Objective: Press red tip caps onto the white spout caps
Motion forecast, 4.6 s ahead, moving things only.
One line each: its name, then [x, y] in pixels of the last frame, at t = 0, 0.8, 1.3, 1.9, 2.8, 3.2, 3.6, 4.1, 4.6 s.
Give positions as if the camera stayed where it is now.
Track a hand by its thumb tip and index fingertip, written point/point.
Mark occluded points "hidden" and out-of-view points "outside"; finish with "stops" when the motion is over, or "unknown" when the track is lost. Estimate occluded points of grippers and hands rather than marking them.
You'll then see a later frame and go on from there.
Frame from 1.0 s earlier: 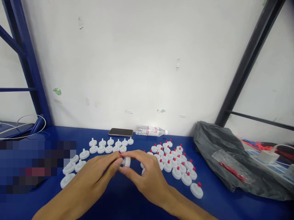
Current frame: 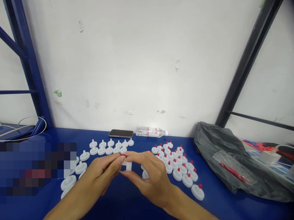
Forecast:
white spout cap: [129, 166] [132, 164] [131, 164] [131, 161] [131, 166] [131, 165] [141, 153] [147, 143] [147, 149]
left hand: [126, 159]/[122, 175] [124, 162]/[122, 177] [126, 162]/[124, 176] [124, 167]/[127, 174] [138, 168]/[140, 157] [138, 164]/[139, 155] [121, 152]/[120, 145] [103, 145]/[93, 132] [99, 155]/[103, 160]
right hand: [125, 171]/[124, 161] [123, 175]/[125, 155] [126, 171]/[123, 153] [124, 169]/[120, 156] [129, 175]/[122, 167] [127, 170]/[126, 166] [135, 149]/[134, 151] [143, 137]/[143, 141] [143, 140]/[143, 142]

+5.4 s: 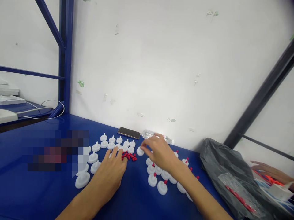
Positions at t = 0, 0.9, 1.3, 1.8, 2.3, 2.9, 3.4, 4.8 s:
white spout cap: [140, 151] [135, 181] [135, 179] [137, 174] [142, 162] [147, 157] [148, 161] [141, 170]
red tip cap: hidden hidden [137, 159] [137, 158] [138, 158] hidden hidden [143, 165]
left hand: [118, 166]/[125, 162] [125, 165]/[126, 169] [134, 161]/[139, 161] [139, 164]/[141, 165] [141, 159]/[140, 161] [139, 160]/[134, 175] [139, 161]/[132, 178] [117, 148]/[114, 134]
right hand: [142, 147]/[142, 150] [131, 189]/[138, 181] [132, 184]/[138, 178] [131, 180]/[140, 174] [138, 167]/[141, 159] [142, 165]/[142, 152] [144, 169]/[143, 154] [142, 167]/[144, 166]

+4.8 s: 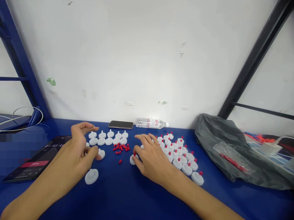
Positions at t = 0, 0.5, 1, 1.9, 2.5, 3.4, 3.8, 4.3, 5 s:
white spout cap: [100, 154] [100, 154] [113, 164] [120, 156] [120, 151] [127, 157] [127, 156] [134, 167] [137, 176]
red tip cap: [120, 161] [120, 161] [124, 159] [131, 154] [126, 151] hidden hidden [139, 167] hidden
red tip cap: hidden hidden hidden hidden hidden hidden hidden [108, 181] [98, 157]
left hand: [97, 144]/[93, 130] [98, 145]/[103, 143] [111, 160]/[116, 155] [119, 157]/[124, 149] [123, 154]/[126, 146] [135, 161]/[138, 154] [131, 160]/[132, 149] [99, 179]/[106, 175] [94, 160]/[94, 163]
right hand: [133, 156]/[136, 155] [129, 157]/[125, 154] [129, 164]/[128, 166] [129, 155]/[127, 152] [127, 153]/[126, 145] [132, 162]/[135, 165] [133, 160]/[140, 167] [137, 171]/[149, 173] [131, 168]/[143, 172]

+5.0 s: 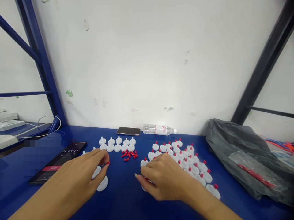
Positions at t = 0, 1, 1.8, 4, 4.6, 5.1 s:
white spout cap: [102, 183] [128, 186] [137, 173] [138, 167] [139, 169] [139, 170]
red tip cap: [108, 163] [129, 168] hidden hidden hidden hidden
left hand: [105, 166]/[104, 169] [127, 170]/[128, 174] [135, 162]/[131, 167] unknown
right hand: [140, 176]/[152, 181] [120, 216]/[131, 172] [136, 182]/[136, 170] [134, 173]/[142, 166] [133, 175]/[143, 168] [132, 176]/[144, 171]

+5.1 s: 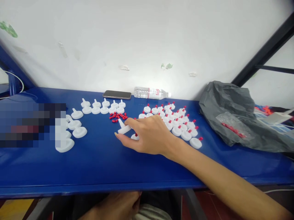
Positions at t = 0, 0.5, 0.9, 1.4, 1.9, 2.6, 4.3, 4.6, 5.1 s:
white spout cap: [124, 129] [124, 121] [121, 120] [124, 120] [123, 117] [124, 121] [133, 110] stops
red tip cap: hidden [130, 141] [116, 122] [121, 120] [119, 118] hidden hidden hidden hidden
left hand: [138, 199]/[143, 198] [117, 137]/[119, 132] [110, 120]/[116, 122] [113, 119]/[121, 120] [114, 118]/[116, 122] [115, 124]/[111, 143] [98, 123]/[108, 121] [102, 127]/[114, 121] [100, 126]/[111, 128]
right hand: [116, 134]/[130, 130] [121, 127]/[123, 116] [124, 125]/[120, 114] [126, 124]/[122, 114] [123, 123]/[120, 110] [123, 129]/[116, 113] [133, 107]/[130, 103] [117, 107]/[117, 103] [117, 109]/[119, 111]

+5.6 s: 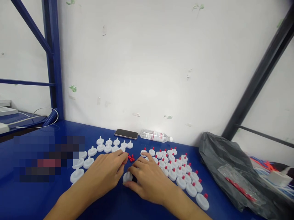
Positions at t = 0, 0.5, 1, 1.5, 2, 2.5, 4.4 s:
white spout cap: [127, 178] [131, 164] [134, 158] [137, 156] [137, 163] [136, 160] [132, 168]
left hand: [120, 162]/[124, 165] [133, 159]/[135, 161] [133, 157]/[134, 159] [131, 154]/[130, 157] [132, 159]/[127, 178] [134, 155]/[124, 174] [118, 165]/[120, 159]
right hand: [123, 187]/[130, 177] [129, 169]/[131, 162] [132, 162]/[134, 156] [131, 163]/[136, 154] [132, 170]/[137, 160] [130, 164]/[134, 157] unknown

